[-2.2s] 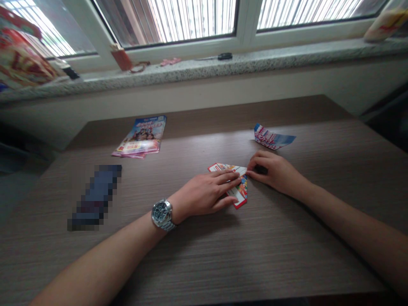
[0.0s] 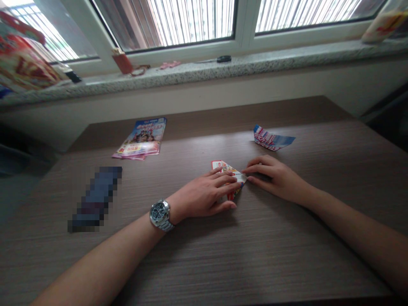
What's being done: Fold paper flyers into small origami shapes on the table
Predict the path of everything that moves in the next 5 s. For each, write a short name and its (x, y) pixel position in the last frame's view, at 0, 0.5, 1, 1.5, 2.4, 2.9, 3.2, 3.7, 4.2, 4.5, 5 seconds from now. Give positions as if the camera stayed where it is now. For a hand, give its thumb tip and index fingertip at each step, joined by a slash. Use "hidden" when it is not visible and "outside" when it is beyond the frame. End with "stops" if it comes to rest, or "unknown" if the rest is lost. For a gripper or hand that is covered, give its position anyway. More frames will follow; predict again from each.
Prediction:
colorful folded paper flyer with white pointed tip: (231, 180) (228, 175) (227, 172) (234, 177) (236, 178) stops
left hand: (236, 207)/(245, 186) (235, 200)/(240, 182) (233, 201)/(239, 182) (236, 215)/(246, 193) (225, 183)/(225, 167) (227, 184)/(225, 169) (227, 184)/(225, 170) (228, 185)/(231, 169) (229, 185)/(233, 179) (230, 188)/(234, 182) (231, 192)/(237, 185)
right hand: (251, 178)/(242, 176) (251, 181)/(241, 181) (250, 181)/(240, 179) (249, 176)/(241, 167) (245, 181)/(240, 166) (245, 181)/(240, 166) (245, 181)/(241, 166) (244, 183)/(242, 176) (246, 184)/(237, 176) (248, 187)/(237, 180) (248, 190)/(234, 183)

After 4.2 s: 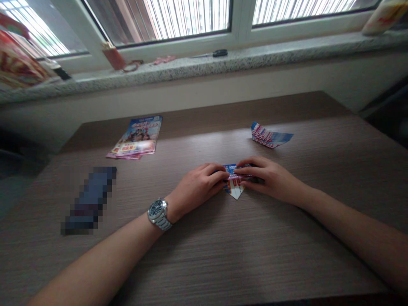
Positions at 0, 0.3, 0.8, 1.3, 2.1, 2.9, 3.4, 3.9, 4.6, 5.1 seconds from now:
left hand: (226, 184)/(230, 178) (227, 188)/(231, 181) (228, 191)/(234, 184) (227, 194)/(236, 180) (229, 197)/(238, 182) (225, 187)/(227, 170) (228, 193)/(232, 175) (229, 196)/(233, 178) stops
right hand: (243, 182)/(233, 175) (245, 186)/(234, 179) (246, 188)/(231, 182) (248, 183)/(233, 179) (247, 185)/(234, 178) (244, 189)/(234, 179) (244, 191)/(232, 182) (244, 187)/(232, 180) (242, 175)/(237, 174) (237, 173)/(238, 174)

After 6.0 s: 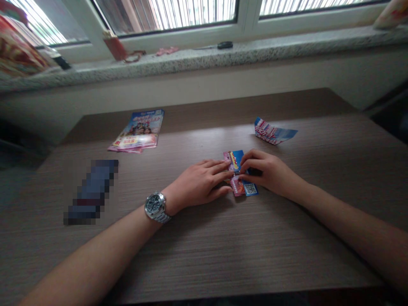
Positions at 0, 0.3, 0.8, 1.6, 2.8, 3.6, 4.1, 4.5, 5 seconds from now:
right hand: (240, 177)/(242, 176) (243, 185)/(245, 184) (246, 198)/(246, 190) (240, 172)/(242, 173) (233, 150)/(235, 152) (238, 161)/(240, 162) (242, 179)/(244, 179) (246, 191)/(244, 185) (249, 196)/(244, 185)

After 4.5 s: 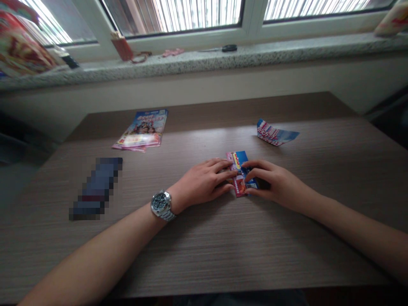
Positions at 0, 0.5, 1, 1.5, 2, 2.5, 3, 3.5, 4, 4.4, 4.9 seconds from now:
colorful folded paper flyer with white pointed tip: (239, 174) (240, 174) (240, 174) (240, 175) (239, 173) (238, 176) (236, 174) (235, 173) (234, 173) (235, 170) (237, 165)
left hand: (232, 188)/(238, 173) (232, 187)/(239, 173) (231, 189)/(239, 174) (232, 189)/(240, 173) (232, 191)/(240, 176) (233, 192)/(239, 178) (232, 187)/(238, 174) (230, 185)/(235, 168) (229, 188)/(236, 168) (230, 184)/(234, 170) (224, 173)/(230, 166)
right hand: (248, 190)/(246, 185) (250, 195)/(246, 184) (250, 178)/(246, 178) (249, 178)/(245, 177) (250, 178)/(244, 175) (252, 174)/(242, 168) (251, 176)/(241, 167) (252, 180)/(242, 173) (252, 180)/(243, 173) (253, 178)/(242, 175) (257, 173)/(248, 168)

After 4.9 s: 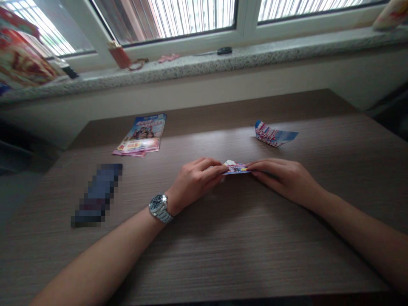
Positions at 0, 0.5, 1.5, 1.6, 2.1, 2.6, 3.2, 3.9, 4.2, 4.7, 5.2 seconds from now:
colorful folded paper flyer with white pointed tip: (236, 168) (238, 170) (242, 167) (242, 167) (240, 168) (236, 167) (233, 167) (234, 170) (232, 176) (228, 176) (227, 177)
left hand: (223, 176)/(229, 169) (221, 173)/(226, 159) (233, 203)/(245, 184) (233, 204)/(245, 183) (233, 204)/(244, 184) (234, 200)/(245, 180) (231, 190)/(236, 172) (231, 190)/(234, 173) (231, 192)/(234, 180) (228, 185)/(227, 174) (223, 193)/(226, 178)
right hand: (256, 175)/(247, 171) (261, 170)/(252, 166) (255, 169)/(251, 162) (256, 169)/(251, 159) (254, 174)/(243, 170) (252, 177)/(241, 172) (251, 182)/(239, 176) (252, 180)/(239, 172) (251, 180)/(237, 170) (246, 186)/(235, 176) (245, 189)/(233, 183)

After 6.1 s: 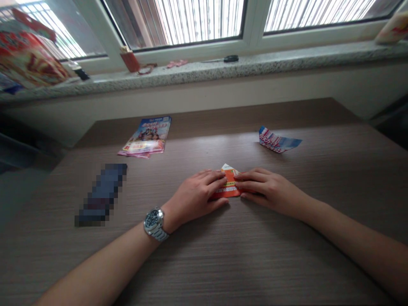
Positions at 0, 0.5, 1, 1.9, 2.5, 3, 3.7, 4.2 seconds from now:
left hand: (226, 200)/(231, 181) (228, 199)/(228, 188) (225, 188)/(229, 179) (225, 192)/(231, 185) (224, 192)/(231, 186) (227, 192)/(233, 185) (226, 190)/(231, 184) (229, 191)/(235, 181)
right hand: (245, 194)/(234, 189) (246, 189)/(238, 189) (243, 185)/(238, 181) (243, 192)/(231, 185) (244, 190)/(232, 186) (244, 188)/(232, 185) (244, 189)/(231, 185) (248, 185)/(239, 181)

